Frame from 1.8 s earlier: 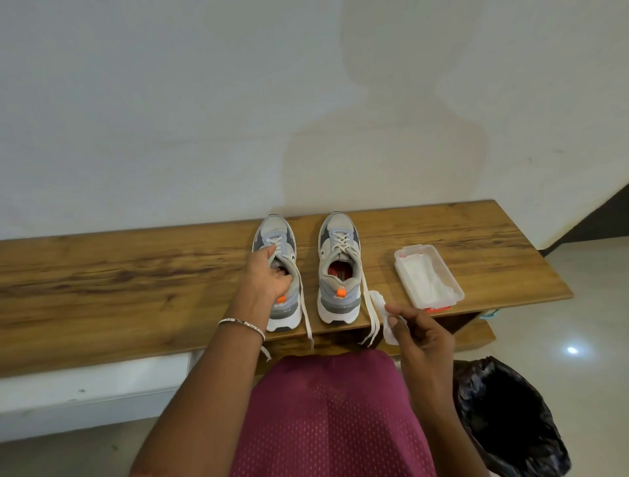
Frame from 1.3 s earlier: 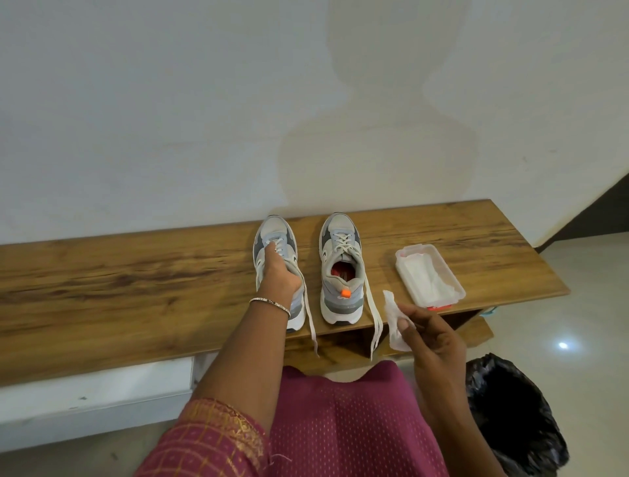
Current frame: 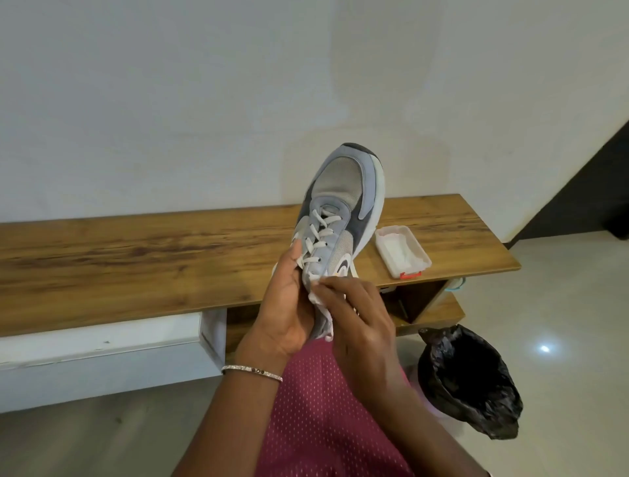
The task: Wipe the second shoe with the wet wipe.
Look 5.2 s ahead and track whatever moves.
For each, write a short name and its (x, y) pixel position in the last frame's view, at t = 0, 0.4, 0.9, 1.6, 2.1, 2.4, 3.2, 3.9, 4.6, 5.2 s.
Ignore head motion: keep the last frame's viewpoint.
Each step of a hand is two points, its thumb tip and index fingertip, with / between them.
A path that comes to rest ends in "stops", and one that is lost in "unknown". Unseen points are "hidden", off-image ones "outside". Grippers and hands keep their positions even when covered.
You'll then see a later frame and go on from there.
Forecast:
grey and white sneaker: (330, 239) (326, 236) (318, 244) (308, 256) (309, 259) (308, 262) (306, 260) (325, 263) (342, 266) (339, 263)
white wet wipe: (316, 288) (323, 272) (324, 265) (320, 308) (329, 279) (333, 303) (340, 285) (351, 284) (353, 256) (353, 242)
left hand: (302, 241)/(342, 245) (298, 240)/(346, 244) (289, 244)/(328, 242) (278, 250)/(317, 248) (284, 254)/(322, 252) (284, 256)/(316, 252) (285, 254)/(316, 250) (304, 258)/(334, 254) (323, 261)/(352, 262) (309, 257)/(335, 258)
right hand: (326, 296)/(322, 282) (335, 278)/(332, 266) (338, 277)/(332, 263) (338, 312)/(325, 301) (343, 285)/(333, 273) (341, 305)/(333, 293) (351, 290)/(345, 280) (360, 285)/(359, 274) (364, 264)/(361, 252) (366, 252)/(364, 241)

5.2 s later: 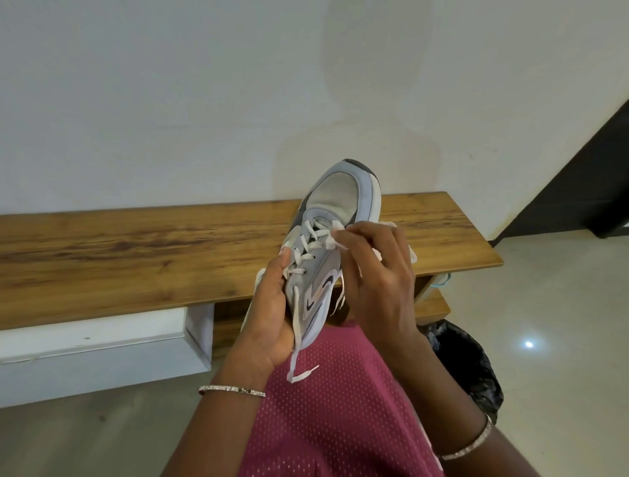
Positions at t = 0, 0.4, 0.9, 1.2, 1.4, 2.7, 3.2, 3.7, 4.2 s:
grey and white sneaker: (321, 256) (318, 256) (313, 253) (313, 258) (311, 255) (316, 263) (311, 265) stops
white wet wipe: (335, 235) (328, 255) (319, 271) (344, 233) (325, 287) (342, 276) (340, 272) (363, 235) (387, 192)
left hand: (291, 250)/(318, 251) (294, 252)/(320, 257) (286, 250)/(317, 254) (289, 254)/(319, 258) (286, 252)/(317, 254) (290, 259)/(316, 265) (288, 262)/(313, 269) (292, 262)/(316, 271) (297, 265)/(318, 271)
right hand: (348, 245)/(346, 234) (341, 268)/(337, 257) (339, 273)/(333, 261) (355, 244)/(353, 234) (337, 289)/(331, 279) (350, 278)/(349, 268) (349, 281)/(350, 269) (366, 246)/(367, 235) (395, 197)/(398, 190)

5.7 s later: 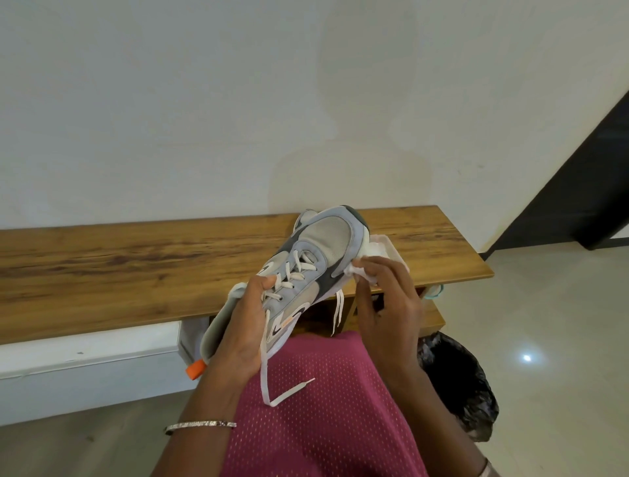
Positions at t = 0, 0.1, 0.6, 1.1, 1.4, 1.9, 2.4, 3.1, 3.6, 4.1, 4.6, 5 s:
white wet wipe: (358, 270) (361, 262) (339, 274) (343, 270) (352, 262) (344, 267) (336, 254) (387, 236) (392, 245) (388, 237) (366, 237) (345, 237)
left hand: (278, 278)/(298, 283) (279, 277)/(300, 286) (284, 278)/(300, 284) (283, 278)/(298, 280) (283, 277)/(299, 280) (290, 278)/(304, 279) (300, 281)/(311, 277) (298, 289)/(315, 284) (300, 286)/(317, 283) (311, 291)/(317, 276) (326, 295)/(323, 274) (321, 285)/(316, 263)
right hand: (364, 274)/(362, 263) (368, 267)/(366, 257) (352, 283)/(348, 268) (352, 280)/(347, 268) (356, 279)/(352, 266) (352, 277)/(347, 266) (350, 261)/(348, 249) (390, 244)/(389, 234) (391, 246)/(392, 238) (393, 243)/(391, 231) (383, 240)/(372, 227) (359, 246)/(346, 229)

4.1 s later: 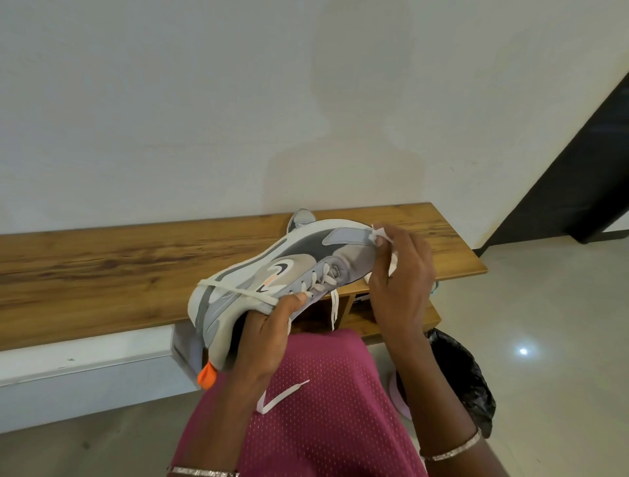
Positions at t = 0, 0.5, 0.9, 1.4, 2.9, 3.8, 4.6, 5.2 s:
white wet wipe: (378, 236) (356, 236) (335, 237) (352, 222) hidden (292, 291) (327, 239) (323, 251)
left hand: (302, 292)/(307, 277) (317, 296)/(313, 275) (310, 286)/(306, 264) (318, 285)/(309, 262) (282, 291)/(300, 260) (272, 269)/(323, 262) (276, 284)/(308, 252) (291, 287)/(310, 257)
right hand: (384, 242)/(382, 230) (374, 239)/(362, 226) (350, 245)/(336, 229) (363, 233)/(352, 216) (327, 265)/(319, 245) (303, 287)/(289, 273) (336, 257)/(336, 240) (340, 249)/(325, 237)

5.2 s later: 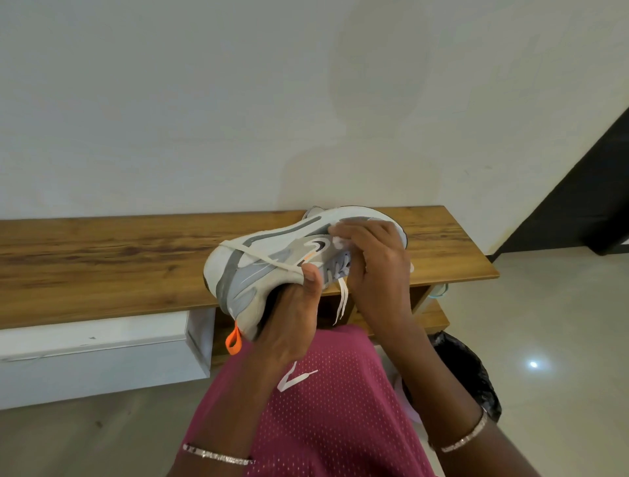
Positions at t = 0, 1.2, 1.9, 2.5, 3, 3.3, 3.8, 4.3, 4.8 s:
grey and white sneaker: (297, 256) (302, 270) (304, 272) (303, 277) (302, 281) (307, 278) (309, 273) (325, 268) (336, 251)
white wet wipe: (338, 241) (304, 245) (298, 244) (297, 253) (300, 273) (345, 248) (356, 252) (345, 238) (343, 267)
left hand: (311, 267)/(327, 246) (346, 281)/(348, 276) (350, 302)/(347, 275) (349, 300)/(343, 279) (345, 303)/(337, 276) (343, 296)/(338, 292) (340, 286)/(346, 294) (306, 244)/(342, 259) (295, 220)/(351, 239)
right hand: (354, 240)/(341, 228) (326, 247)/(298, 242) (316, 243)/(299, 241) (322, 254)/(294, 254) (322, 272)/(297, 271) (354, 247)/(332, 245) (375, 256)/(354, 243) (362, 257)/(349, 245) (350, 280)/(349, 262)

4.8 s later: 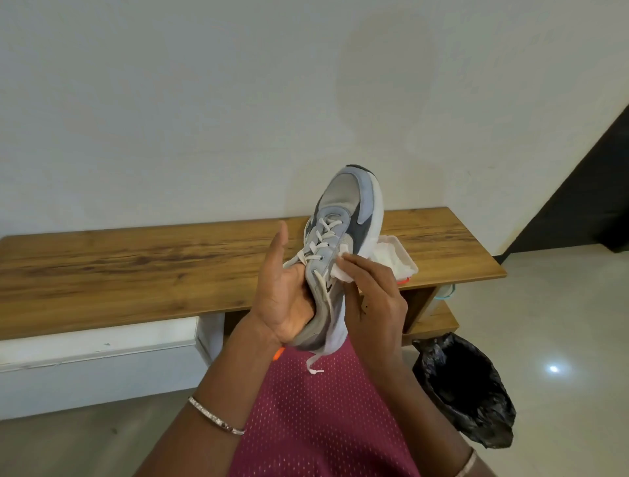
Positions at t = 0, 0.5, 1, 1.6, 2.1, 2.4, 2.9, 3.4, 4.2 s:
grey and white sneaker: (334, 251) (338, 248) (325, 237) (313, 239) (304, 237) stops
white wet wipe: (342, 267) (336, 265) (322, 256) (311, 267) (318, 273) (322, 274) (328, 240) (340, 281) (309, 263)
left hand: (294, 223)/(349, 240) (298, 218)/(363, 241) (279, 210)/(346, 224) (270, 210)/(337, 220) (263, 207)/(327, 213) (268, 210)/(320, 216) (287, 226)/(319, 227) (288, 230)/(313, 226) (289, 225)/(320, 225)
right hand: (350, 280)/(348, 261) (337, 273)/(334, 258) (325, 259)/(316, 247) (323, 268)/(313, 257) (327, 275)/(322, 260) (330, 284)/(326, 267) (339, 248)/(328, 237) (354, 284)/(343, 273) (322, 268)/(314, 253)

